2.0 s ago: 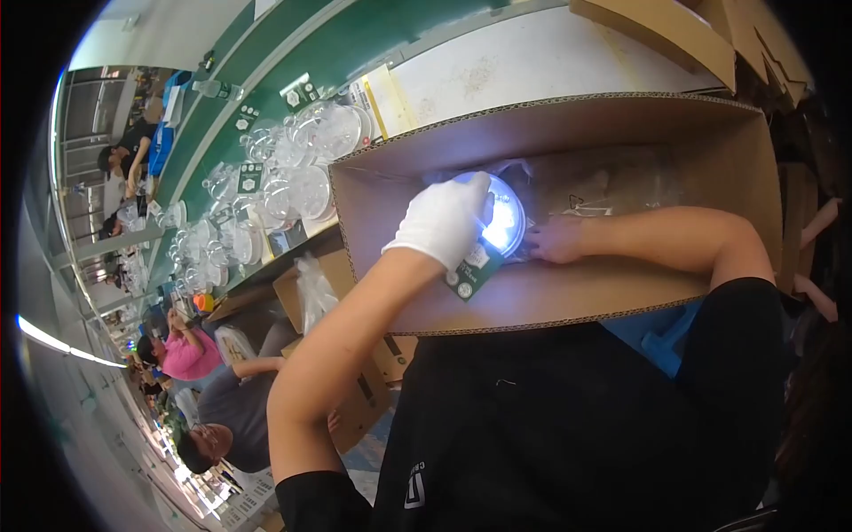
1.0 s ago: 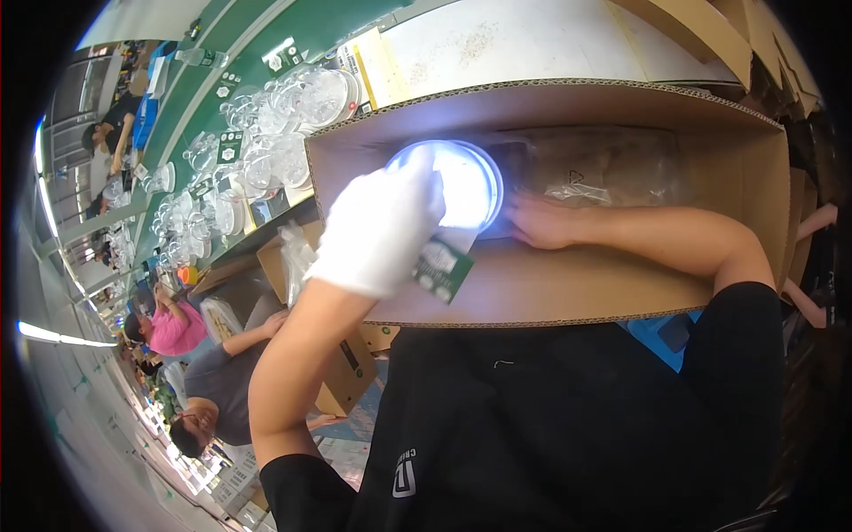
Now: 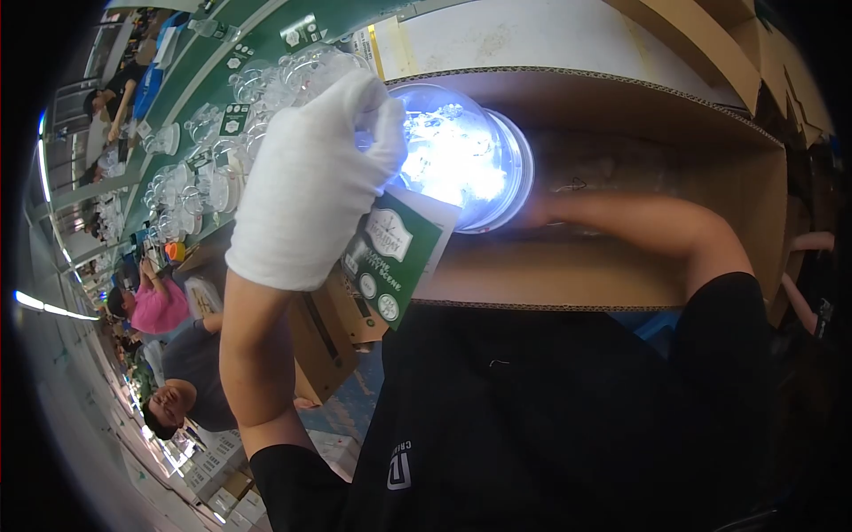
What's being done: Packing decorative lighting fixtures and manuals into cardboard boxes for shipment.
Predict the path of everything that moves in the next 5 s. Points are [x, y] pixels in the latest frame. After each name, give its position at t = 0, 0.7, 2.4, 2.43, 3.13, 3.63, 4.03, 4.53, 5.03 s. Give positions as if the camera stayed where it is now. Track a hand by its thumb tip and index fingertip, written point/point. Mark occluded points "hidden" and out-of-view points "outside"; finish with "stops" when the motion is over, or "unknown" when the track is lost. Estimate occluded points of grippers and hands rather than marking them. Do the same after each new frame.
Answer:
clear dome lamp with green tag: [451, 160] [509, 197] [510, 201] [512, 202] [500, 182] [503, 188] [498, 191] [493, 181] [490, 181]
clear plastic liner bag: [592, 180] [589, 208] [548, 185] [551, 186] [579, 175] [573, 186] stops
left hand: [394, 115]/[381, 122] [491, 181]/[476, 176] [546, 252]/[547, 239] [546, 252]/[548, 240] [496, 166]/[484, 164] [485, 161]/[469, 157] [490, 175]/[474, 171] [483, 172]/[471, 165] [478, 169]/[468, 163]
right hand: [487, 224]/[475, 209] [562, 195]/[524, 166] [525, 163]/[505, 145] [524, 161]/[506, 143] [570, 219]/[558, 200] [580, 241]/[561, 219] [578, 238]/[558, 219] [574, 241]/[554, 222] [579, 234]/[559, 218]

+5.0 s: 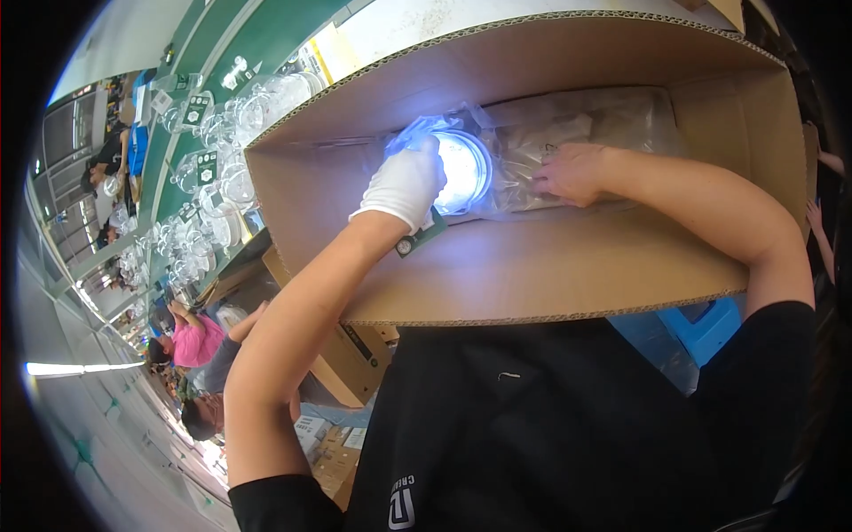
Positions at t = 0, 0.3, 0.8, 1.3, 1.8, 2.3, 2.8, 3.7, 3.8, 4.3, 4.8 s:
clear dome lamp with green tag: [450, 172] [442, 173] [402, 190] stops
clear dome lamp with green tag: hidden hidden hidden [143, 150] [188, 88] [209, 69] [102, 84] [145, 231] [120, 266] [205, 321] [223, 216]
clear plastic liner bag: [549, 149] [535, 147] [448, 167] [448, 167] [448, 167] [448, 167] [448, 167] [448, 167] [448, 167] hidden hidden
left hand: [433, 163]/[424, 158] [427, 147]/[409, 150] [236, 235]/[239, 216] [228, 193]/[228, 182] [179, 84]/[178, 80] [195, 51]/[199, 51] unknown
right hand: [569, 203]/[544, 189] [559, 188]/[547, 172] [454, 176]/[438, 145] [452, 188]/[443, 174] [441, 208]/[440, 158] [453, 218]/[474, 202] [365, 86]/[389, 40] [423, 120]/[358, 76] [416, 154]/[372, 89] [434, 77]/[347, 110] [530, 56]/[462, 37]

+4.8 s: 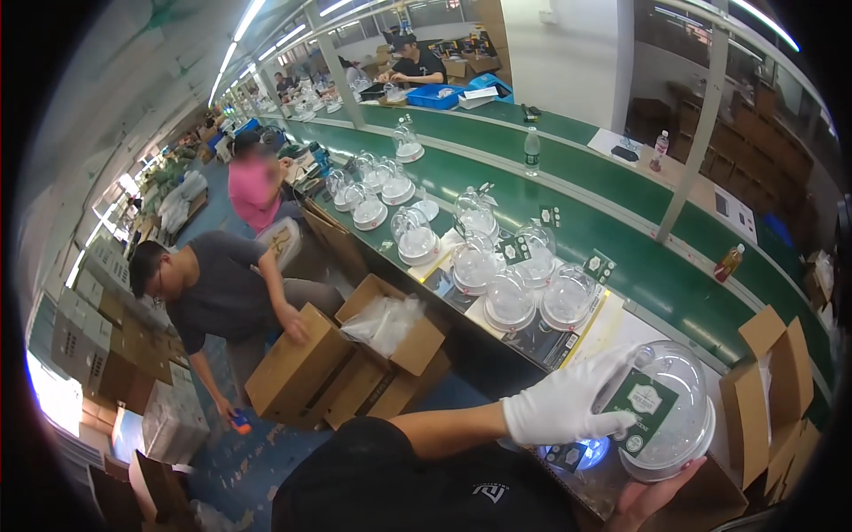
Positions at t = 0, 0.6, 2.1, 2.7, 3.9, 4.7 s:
clear dome lamp with green tag: [659, 410] [658, 420] [677, 425] [675, 429] [737, 424] [726, 425]
left hand: [629, 419]/[632, 344] [573, 420]/[604, 349] [607, 389]/[613, 380] [628, 421]/[663, 397] [714, 445]/[744, 360] [675, 256]/[701, 254]
right hand: [701, 460]/[690, 431] [683, 481]/[677, 448] [677, 513]/[685, 479] [672, 499]/[673, 460] [705, 507]/[718, 468] [676, 507]/[693, 480]

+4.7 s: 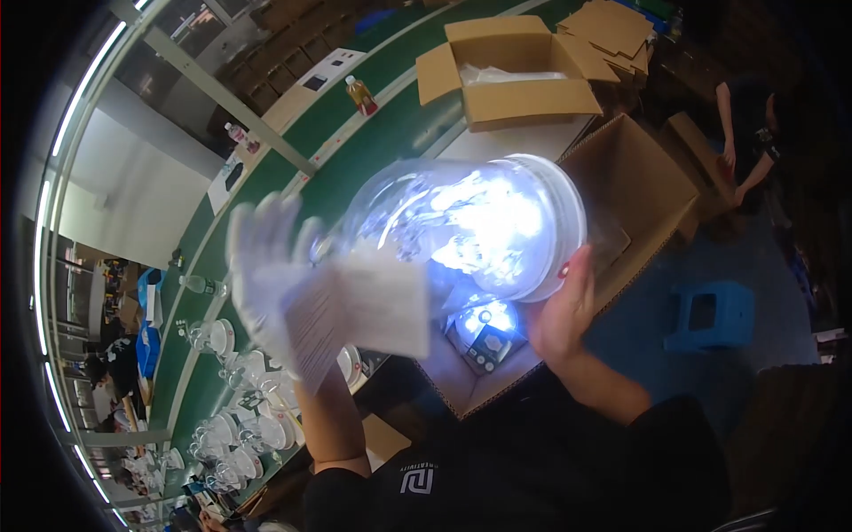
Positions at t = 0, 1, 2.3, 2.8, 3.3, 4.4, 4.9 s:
clear dome lamp with green tag: [466, 233] [532, 269] [558, 267] [555, 268] [559, 267] [543, 270] [547, 276]
clear plastic liner bag: hidden [640, 189] [582, 253] [580, 252] [572, 252] [570, 248] [583, 232]
left hand: [241, 270]/[256, 216] [395, 254]/[398, 246] [533, 243]/[522, 251] [540, 254]/[522, 255] [571, 278]/[554, 269] [555, 273]/[545, 260] [531, 234]/[520, 225]
right hand: [586, 248]/[558, 217] [635, 324]/[636, 286] [595, 237]/[585, 242] [587, 251]/[580, 245] [564, 236]/[558, 232] [623, 266]/[605, 266] [643, 248]/[626, 227]

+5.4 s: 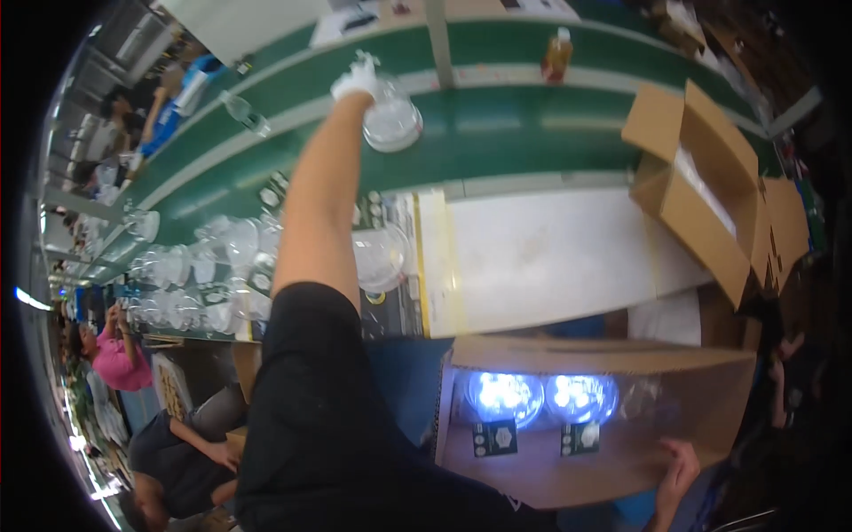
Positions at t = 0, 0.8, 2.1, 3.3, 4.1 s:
clear dome lamp with green tag: [387, 114] [695, 266] [720, 496] [723, 490] [710, 529]
left hand: [371, 83]/[361, 65] [599, 98]/[573, 93] [701, 502]/[731, 423] [659, 493]/[693, 442] outside/[743, 429]
right hand: [679, 450]/[664, 444] [686, 446]/[700, 385] [705, 441]/[679, 397] [711, 454]/[704, 410] [697, 463]/[688, 420]

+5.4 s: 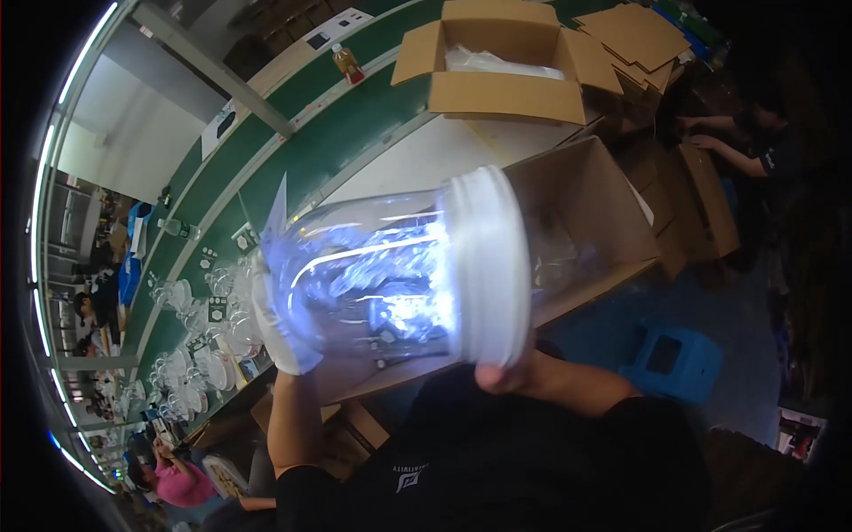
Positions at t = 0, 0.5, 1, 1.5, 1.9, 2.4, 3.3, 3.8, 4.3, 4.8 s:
clear dome lamp with green tag: [406, 277] [473, 286] [528, 216] [520, 234] [549, 244] [550, 264] [552, 264] [545, 266] [542, 265] [555, 249]
clear plastic liner bag: [556, 255] [556, 255] [556, 255] [556, 255] [573, 255] [574, 265] [569, 249] [548, 234] [548, 231] [549, 210]
left hand: [285, 279]/[288, 247] [341, 264]/[364, 243] [395, 224]/[399, 229] [453, 234]/[450, 240] [529, 262]/[522, 258] [543, 285]/[542, 277] [553, 291]/[557, 280] [572, 296]/[569, 289] [574, 290]/[572, 282] [547, 220]/[536, 226]
right hand: [483, 372]/[480, 272] [548, 358]/[568, 324] [592, 283]/[611, 199] [659, 171]/[651, 153] [564, 207]/[558, 207] [568, 237]/[560, 235] [568, 220]/[567, 218] [565, 236]/[549, 227] [568, 214]/[567, 209] [559, 187]/[559, 187]

